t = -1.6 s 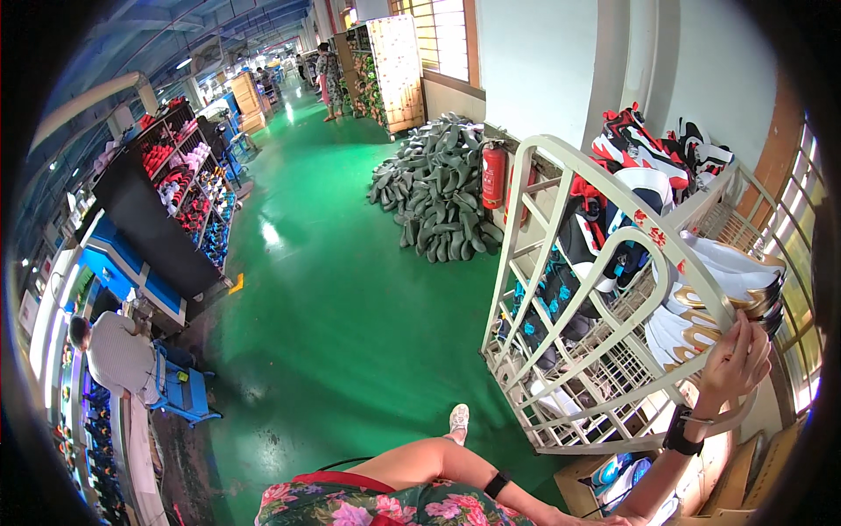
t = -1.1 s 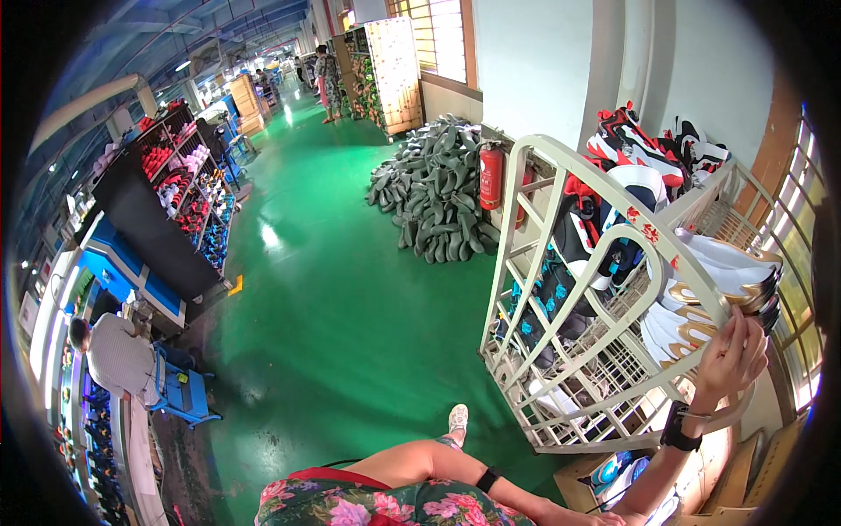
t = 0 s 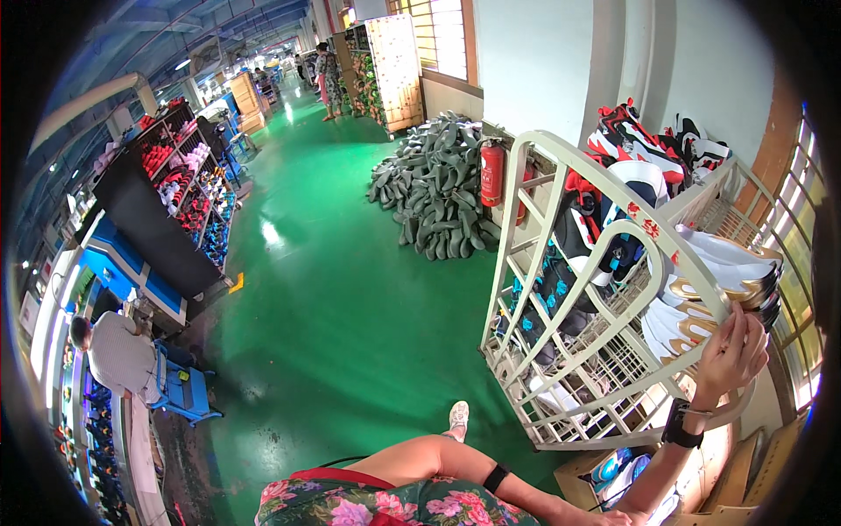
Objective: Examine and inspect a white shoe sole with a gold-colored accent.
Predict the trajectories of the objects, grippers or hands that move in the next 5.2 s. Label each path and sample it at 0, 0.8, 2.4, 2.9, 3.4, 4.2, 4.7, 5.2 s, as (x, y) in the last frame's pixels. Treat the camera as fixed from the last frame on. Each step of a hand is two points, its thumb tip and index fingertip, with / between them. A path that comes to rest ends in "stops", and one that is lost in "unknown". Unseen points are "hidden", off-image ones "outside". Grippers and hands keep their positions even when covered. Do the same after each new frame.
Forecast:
left hand: outside outside outside outside (595, 501)/(596, 512) (617, 500)/(611, 523) (621, 503)/(612, 525) (624, 511)/outside

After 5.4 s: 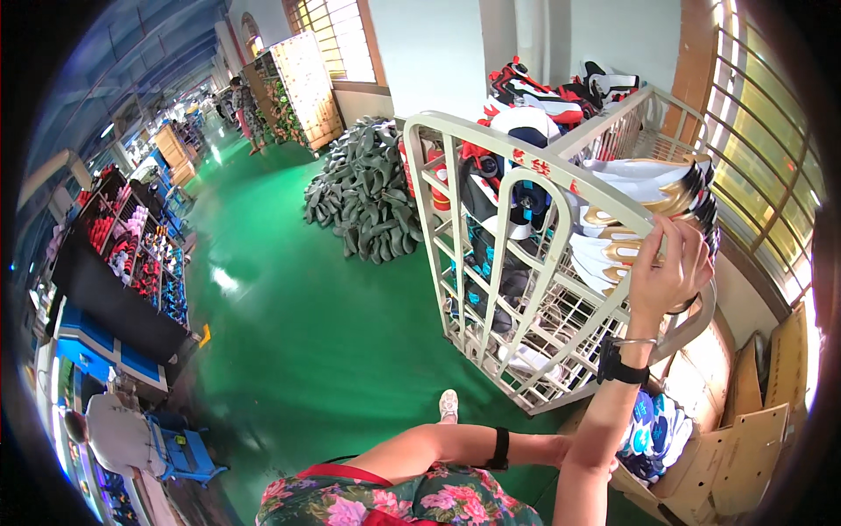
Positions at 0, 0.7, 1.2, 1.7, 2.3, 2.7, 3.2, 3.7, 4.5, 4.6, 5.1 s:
left hand: (622, 457)/(612, 481) (616, 453)/(585, 477) (624, 447)/(589, 482) (627, 445)/(588, 482) (616, 434)/(588, 462) (609, 446)/(582, 467) (591, 420)/(588, 460) (570, 430)/(581, 452) (534, 461)/(550, 486) (535, 450)/(545, 482) (533, 456)/(538, 474)
right hand: (660, 226)/(661, 218) (626, 216)/(642, 208) (608, 197)/(634, 185) (607, 200)/(638, 190) (613, 196)/(642, 187) (613, 198)/(639, 188) (621, 202)/(644, 198) (626, 204)/(647, 200) (638, 217)/(655, 211) (638, 215)/(654, 209) (639, 216)/(649, 217)

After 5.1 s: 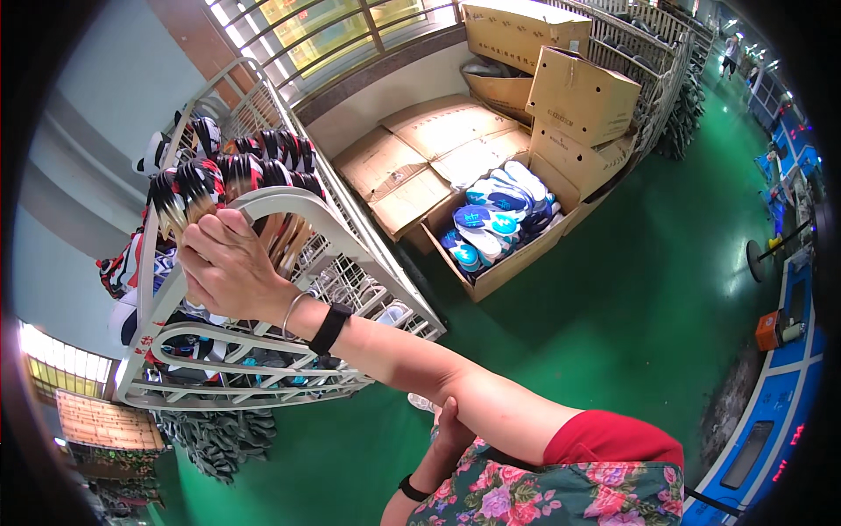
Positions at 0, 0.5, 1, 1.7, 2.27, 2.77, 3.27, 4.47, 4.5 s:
left hand: (446, 398)/(479, 383) (445, 395)/(487, 377) (450, 384)/(496, 369) (443, 383)/(477, 365) (449, 386)/(476, 373) (457, 394)/(474, 385) (446, 395)/(452, 416) (454, 366)/(492, 343) (453, 365)/(493, 343)

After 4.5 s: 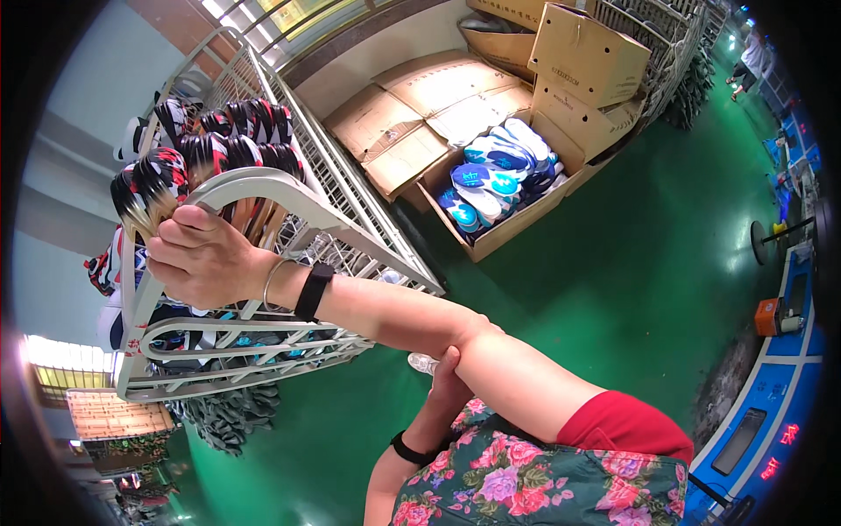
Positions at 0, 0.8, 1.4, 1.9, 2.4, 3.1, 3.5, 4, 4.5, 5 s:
left hand: (447, 350)/(490, 322) (448, 378)/(521, 335) (445, 355)/(498, 340) (437, 366)/(503, 346) (448, 370)/(503, 347) (448, 375)/(509, 348) (446, 372)/(504, 345) (449, 373)/(504, 348) (458, 365)/(516, 345) (456, 371)/(521, 349)

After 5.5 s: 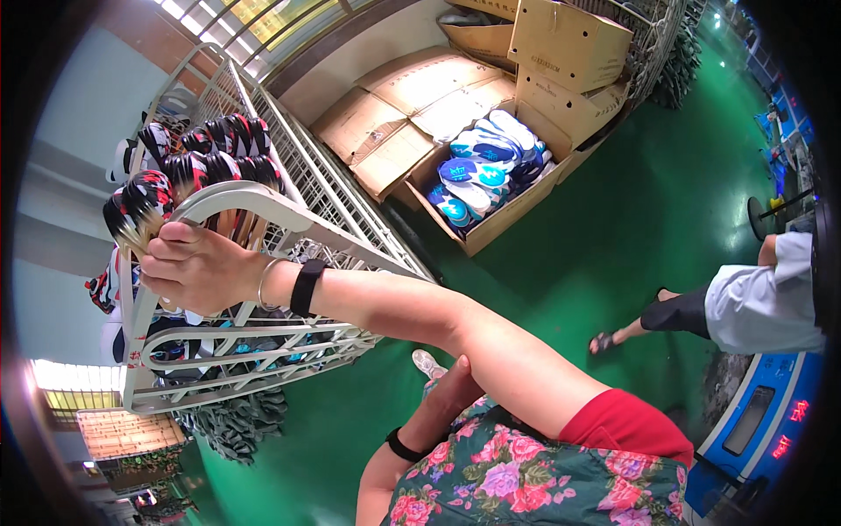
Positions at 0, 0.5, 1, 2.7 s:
left hand: (451, 353)/(508, 338) (470, 364)/(507, 349) (496, 326)/(524, 317) (542, 405)/(549, 365)

